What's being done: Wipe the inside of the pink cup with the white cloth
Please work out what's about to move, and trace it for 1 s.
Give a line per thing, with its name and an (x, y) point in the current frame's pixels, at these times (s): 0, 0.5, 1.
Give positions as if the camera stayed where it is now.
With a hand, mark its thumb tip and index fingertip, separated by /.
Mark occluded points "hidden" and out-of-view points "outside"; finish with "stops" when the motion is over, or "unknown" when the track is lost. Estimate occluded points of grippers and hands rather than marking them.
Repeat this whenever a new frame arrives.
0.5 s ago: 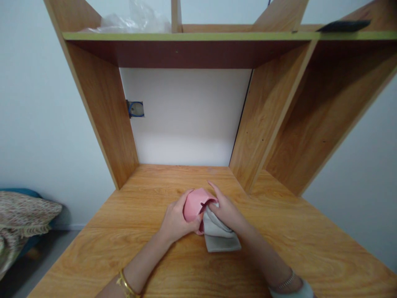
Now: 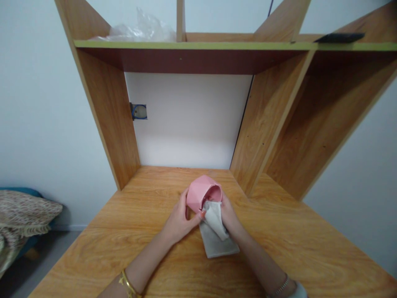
pink faceted cup: (203, 195) (199, 204) (200, 205)
right hand: (209, 198)/(208, 188) (211, 200)/(219, 179) (212, 201)/(214, 182)

